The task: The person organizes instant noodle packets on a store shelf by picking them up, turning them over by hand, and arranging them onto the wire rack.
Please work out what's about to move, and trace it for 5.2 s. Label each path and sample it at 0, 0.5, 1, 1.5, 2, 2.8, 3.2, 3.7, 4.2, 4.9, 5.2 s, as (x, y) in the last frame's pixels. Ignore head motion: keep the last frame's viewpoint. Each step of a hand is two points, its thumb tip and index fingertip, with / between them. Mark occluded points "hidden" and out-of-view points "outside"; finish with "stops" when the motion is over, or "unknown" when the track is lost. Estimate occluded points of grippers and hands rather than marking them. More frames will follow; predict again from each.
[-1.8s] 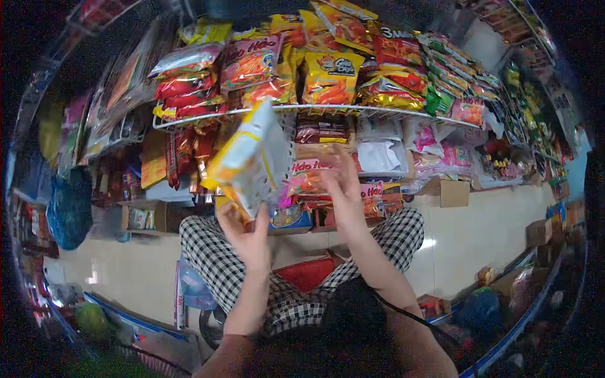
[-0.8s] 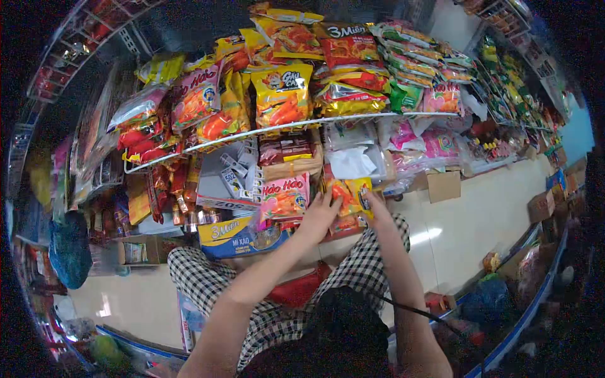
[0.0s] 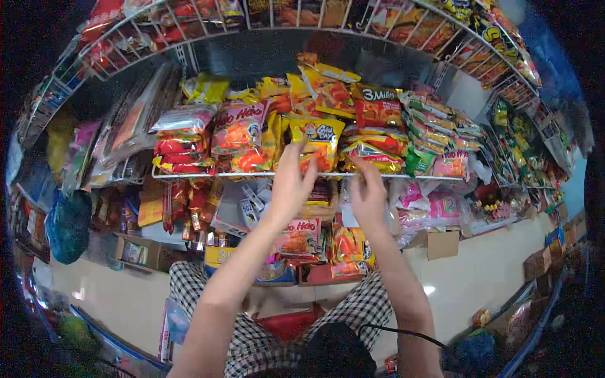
yellow instant noodle packet: (317, 144) (317, 142) (319, 148) (307, 209) (290, 227) (266, 229) (259, 230) (251, 225) (253, 240) (258, 239) (243, 237)
left hand: (315, 163)/(305, 144) (305, 145)/(289, 133) (308, 174)/(283, 149) (297, 267)/(290, 251) (245, 242)/(259, 236) (260, 262)/(257, 247) (259, 265)/(254, 249) (258, 271)/(235, 242) (250, 261)/(240, 245) (251, 259)/(245, 248) (243, 258)/(231, 245)
right hand: (356, 179)/(358, 161) (325, 151)/(333, 139) (324, 178)/(348, 156) (325, 209)/(328, 191) (316, 216)/(306, 206) (289, 230)/(288, 211) (292, 228)/(291, 212) (281, 251)/(283, 216) (292, 232)/(288, 215) (298, 225)/(289, 213) (294, 225)/(290, 209)

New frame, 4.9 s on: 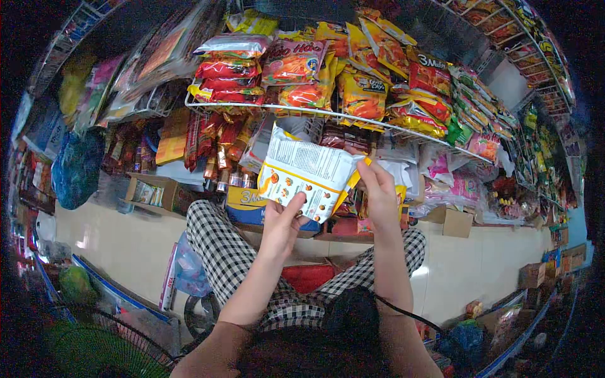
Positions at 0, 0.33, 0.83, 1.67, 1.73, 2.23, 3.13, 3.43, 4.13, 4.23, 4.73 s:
yellow instant noodle packet: (308, 175) (291, 171) (384, 166) (395, 188) stops
yellow instant noodle packet: (362, 97) (362, 97) (362, 97) (362, 97) (362, 97) (362, 97) (369, 91) (375, 87) (394, 147) (388, 152) (335, 169)
left hand: (299, 195)/(289, 184) (291, 193)/(275, 180) (365, 204)/(382, 183) (370, 206)/(385, 193) (370, 206)/(385, 193) (381, 127)/(381, 106) (367, 93)/(347, 83) (372, 95)/(357, 83) (358, 189)/(370, 170) (339, 183)/(338, 159) (299, 182)/(297, 172)
right hand: (360, 163)/(349, 150) (355, 163)/(350, 146) (395, 177)/(396, 161) (401, 195)/(415, 185) (401, 196)/(415, 186) (415, 125)/(424, 108) (377, 86)/(397, 87) (384, 87)/(402, 80) (412, 160)/(430, 142) (414, 164)/(424, 141) (370, 175)/(374, 151)

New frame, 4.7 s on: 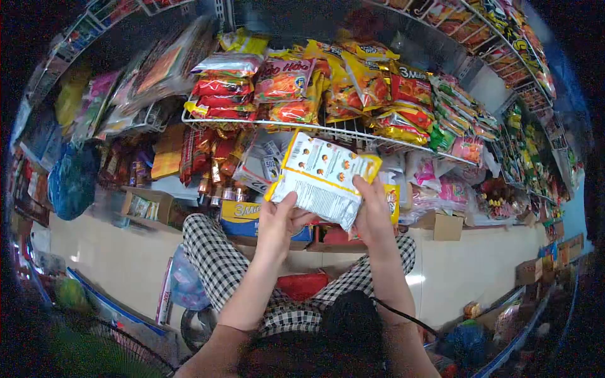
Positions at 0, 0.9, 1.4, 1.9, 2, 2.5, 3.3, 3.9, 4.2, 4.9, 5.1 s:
yellow instant noodle packet: (323, 179) (318, 182) (315, 177) (300, 199) (299, 202) (373, 176) (370, 185) (369, 190) stops
yellow instant noodle packet: (367, 81) (367, 81) (367, 81) (367, 81) (367, 81) (367, 81) (367, 81) (369, 80) (366, 77) (336, 151) (322, 170)
yellow instant noodle packet: (341, 83) (341, 83) (341, 83) (341, 83) (341, 83) (341, 83) (341, 83) (342, 80) (340, 80) (341, 104) (341, 104)
left hand: (291, 191)/(289, 182) (295, 199)/(301, 195) (293, 195)/(302, 193) (286, 223)/(284, 213) (282, 222)/(277, 210) (361, 172)/(351, 166) (365, 195)/(363, 179) (359, 102)/(354, 91) (351, 97)/(346, 94) (314, 148)/(310, 143) (297, 171)/(296, 166)

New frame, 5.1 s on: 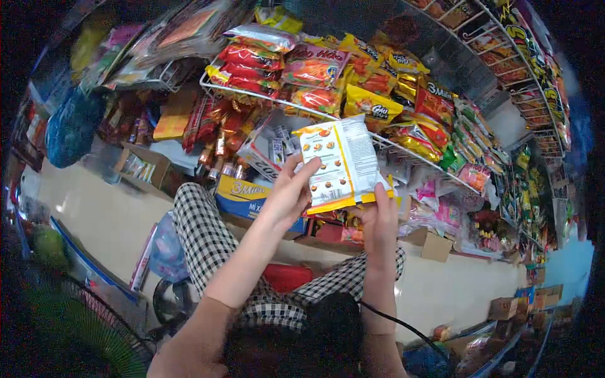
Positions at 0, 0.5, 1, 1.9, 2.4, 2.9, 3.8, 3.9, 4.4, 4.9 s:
yellow instant noodle packet: (340, 164) (324, 167) (321, 167) (324, 169) (322, 169) (319, 170) (320, 172) (319, 172) (335, 174) (340, 179)
left hand: (315, 160)/(312, 154) (298, 164)/(296, 160) (296, 165)/(295, 160) (300, 170)/(293, 155) (300, 171)/(293, 154) (296, 169)/(291, 154) (296, 168)/(293, 157) (295, 168)/(293, 158) (305, 173)/(305, 164) (317, 185)/(317, 169)
right hand: (378, 186)/(373, 171) (366, 190)/(358, 175) (362, 193)/(357, 174) (352, 198)/(359, 178) (350, 199)/(355, 179) (351, 196)/(351, 181) (362, 194)/(353, 183) (364, 193)/(355, 183) (340, 200)/(348, 177) (361, 198)/(354, 172)

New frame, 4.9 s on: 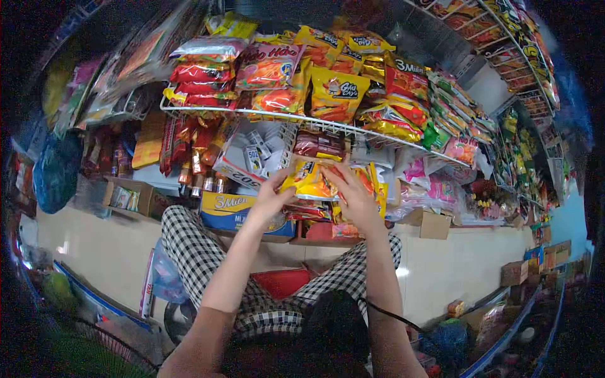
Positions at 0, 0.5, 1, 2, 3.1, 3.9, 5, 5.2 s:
yellow instant noodle packet: (316, 180) (309, 178) (309, 176) (288, 176) stops
yellow instant noodle packet: (337, 95) (337, 95) (337, 95) (347, 86) (297, 178) (307, 167) (291, 202) (292, 205)
left hand: (293, 189)/(291, 172) (307, 202)/(310, 181) (306, 194)/(313, 176) (352, 100)/(331, 82) (263, 184)/(269, 170) (275, 194)/(279, 184) (240, 181)/(252, 177) (245, 182)/(258, 181)
right hand: (340, 195)/(327, 170) (326, 191)/(330, 172) (323, 185)/(328, 175) (359, 105)/(363, 105) (349, 191)/(341, 178) (347, 202)/(348, 181) (313, 245)/(311, 223) (311, 246)/(310, 225)

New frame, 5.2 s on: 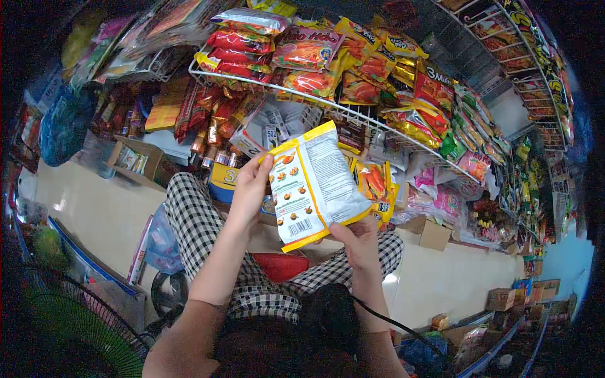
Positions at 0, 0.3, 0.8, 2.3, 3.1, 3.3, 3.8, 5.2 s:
yellow instant noodle packet: (313, 186) (312, 187) (312, 189) (343, 165) (341, 165) (341, 165) (341, 165) hidden
yellow instant noodle packet: (356, 40) (356, 40) (356, 40) (356, 40) (356, 40) (356, 40) (363, 35) (342, 138)
left hand: (269, 156)/(281, 157) (270, 157)/(281, 163) (272, 159)/(284, 163) (332, 187)/(336, 169) (357, 52)/(359, 35) (344, 41)/(339, 31) (357, 34)/(345, 25) (312, 150)/(313, 147)
right hand: (328, 229)/(330, 208) (327, 230)/(328, 208) (328, 230)/(328, 210) (350, 195)/(363, 181) (370, 80)/(369, 77) (359, 74)/(364, 68) (368, 68)/(372, 59) (376, 163)/(364, 149)

